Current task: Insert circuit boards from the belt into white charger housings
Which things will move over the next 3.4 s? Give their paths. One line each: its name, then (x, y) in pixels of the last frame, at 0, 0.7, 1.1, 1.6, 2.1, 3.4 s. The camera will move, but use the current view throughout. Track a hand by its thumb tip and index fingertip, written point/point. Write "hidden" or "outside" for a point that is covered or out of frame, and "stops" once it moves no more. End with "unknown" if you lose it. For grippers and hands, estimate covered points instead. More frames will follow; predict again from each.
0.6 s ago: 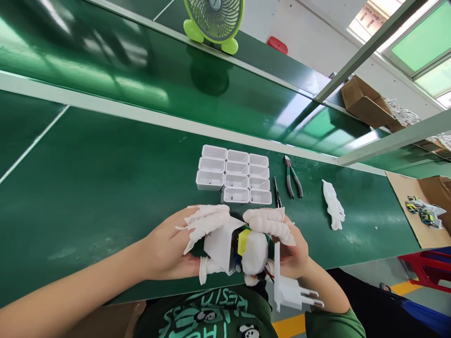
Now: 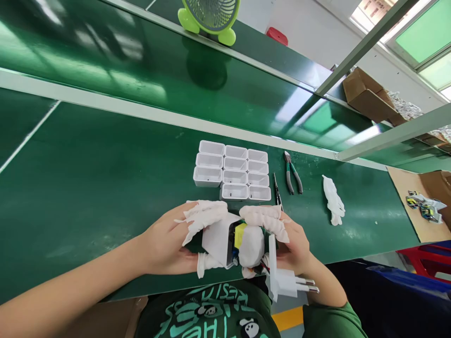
circuit board with white plug cap: (254, 250) (253, 247) (253, 246) (250, 245) (248, 241) (243, 248)
left hand: (225, 252)/(235, 207) (223, 250)/(233, 206) (225, 250)/(232, 209) (225, 248)/(232, 208) (224, 246)/(231, 209) (224, 266)/(233, 215)
right hand: (248, 260)/(245, 219) (245, 261)/(247, 216) (244, 263)/(247, 213) (250, 272)/(260, 210) (243, 258)/(255, 221) (241, 265)/(257, 217)

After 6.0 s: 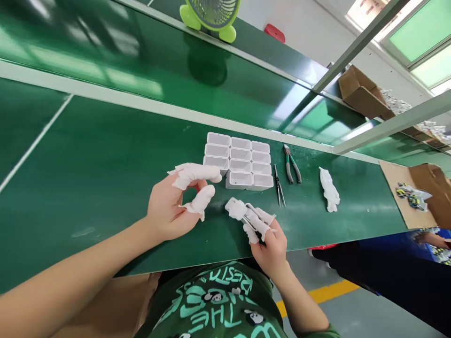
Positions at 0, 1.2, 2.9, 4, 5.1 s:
white charger housing: hidden (254, 220) (301, 116) (179, 31) (179, 31)
circuit board with white plug cap: hidden (245, 216) (313, 111) outside outside
left hand: (209, 186)/(220, 178) (227, 218)/(230, 207) (225, 197)/(229, 192) (205, 172)/(213, 149) (199, 176)/(208, 166)

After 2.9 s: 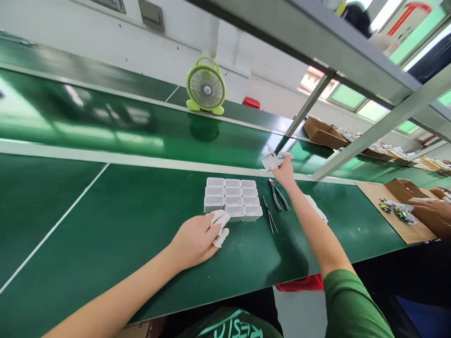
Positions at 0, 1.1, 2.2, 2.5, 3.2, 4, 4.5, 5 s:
white charger housing: (270, 162) (137, 133) stops
circuit board with white plug cap: (276, 159) (129, 124) stops
left hand: (221, 230)/(224, 225) (204, 211)/(210, 192) (198, 216)/(205, 206) (200, 216)/(209, 202) (206, 214)/(205, 198) (205, 214)/(206, 203) (204, 214)/(205, 200) (210, 213)/(206, 187)
right hand: (272, 166)/(278, 156) (260, 207)/(254, 201) (256, 208)/(254, 202) (256, 208)/(254, 195) (245, 221)/(249, 195) (246, 219)/(250, 195) (246, 219)/(249, 195) (245, 221)/(246, 197)

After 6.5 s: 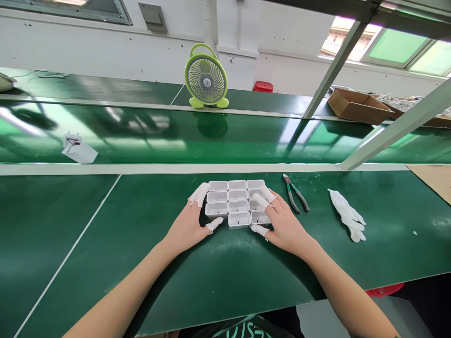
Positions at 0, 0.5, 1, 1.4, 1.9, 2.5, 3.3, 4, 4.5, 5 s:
left hand: (219, 217)/(207, 184) (217, 215)/(212, 188) (215, 217)/(214, 204) (213, 219)/(211, 213) (213, 218)/(210, 213) (214, 218)/(210, 213) (212, 219)/(207, 215) (215, 217)/(210, 206) (219, 218)/(211, 188) (219, 215)/(212, 187)

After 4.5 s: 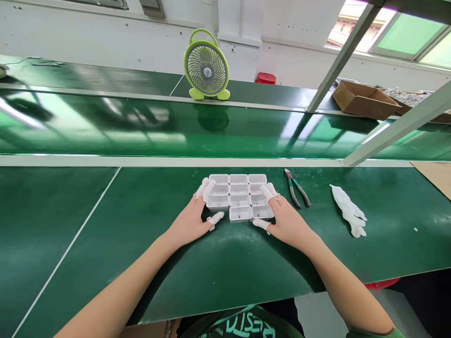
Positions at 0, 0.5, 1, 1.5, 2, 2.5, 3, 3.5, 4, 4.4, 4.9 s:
left hand: (220, 212)/(213, 181) (220, 209)/(213, 180) (221, 209)/(214, 181) (222, 211)/(214, 181) (225, 217)/(225, 197) (226, 225)/(235, 224) (225, 225)/(233, 228) (226, 227)/(235, 228) (227, 229)/(236, 225) (212, 211)/(212, 188) (213, 211)/(211, 191)
right hand: (256, 219)/(259, 188) (256, 219)/(259, 188) (256, 219)/(258, 190) (255, 221)/(258, 191) (262, 219)/(258, 205) (261, 219)/(259, 219) (263, 220)/(260, 223) (264, 220)/(259, 223) (258, 222)/(254, 218) (266, 209)/(259, 198) (261, 214)/(257, 209)

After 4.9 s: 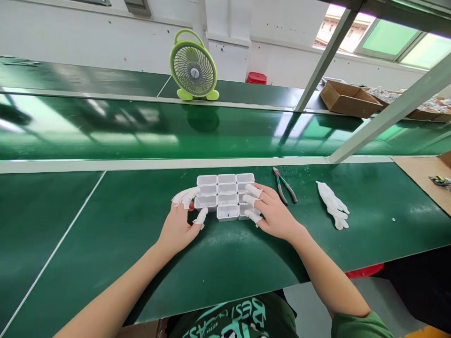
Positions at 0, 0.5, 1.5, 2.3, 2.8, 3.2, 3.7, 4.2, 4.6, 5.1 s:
left hand: (202, 211)/(199, 191) (202, 210)/(206, 194) (198, 211)/(208, 206) (201, 210)/(204, 195) (203, 211)/(197, 182) (203, 211)/(199, 183) (203, 212)/(200, 183) (203, 212)/(198, 180) (201, 213)/(206, 198) (203, 211)/(206, 193)
right hand: (248, 212)/(244, 207) (245, 215)/(238, 207) (244, 216)/(246, 215) (244, 217)/(242, 212) (243, 220)/(235, 197) (242, 220)/(236, 201) (252, 204)/(250, 180) (254, 201)/(254, 182) (253, 189)/(251, 173) (253, 186)/(251, 172)

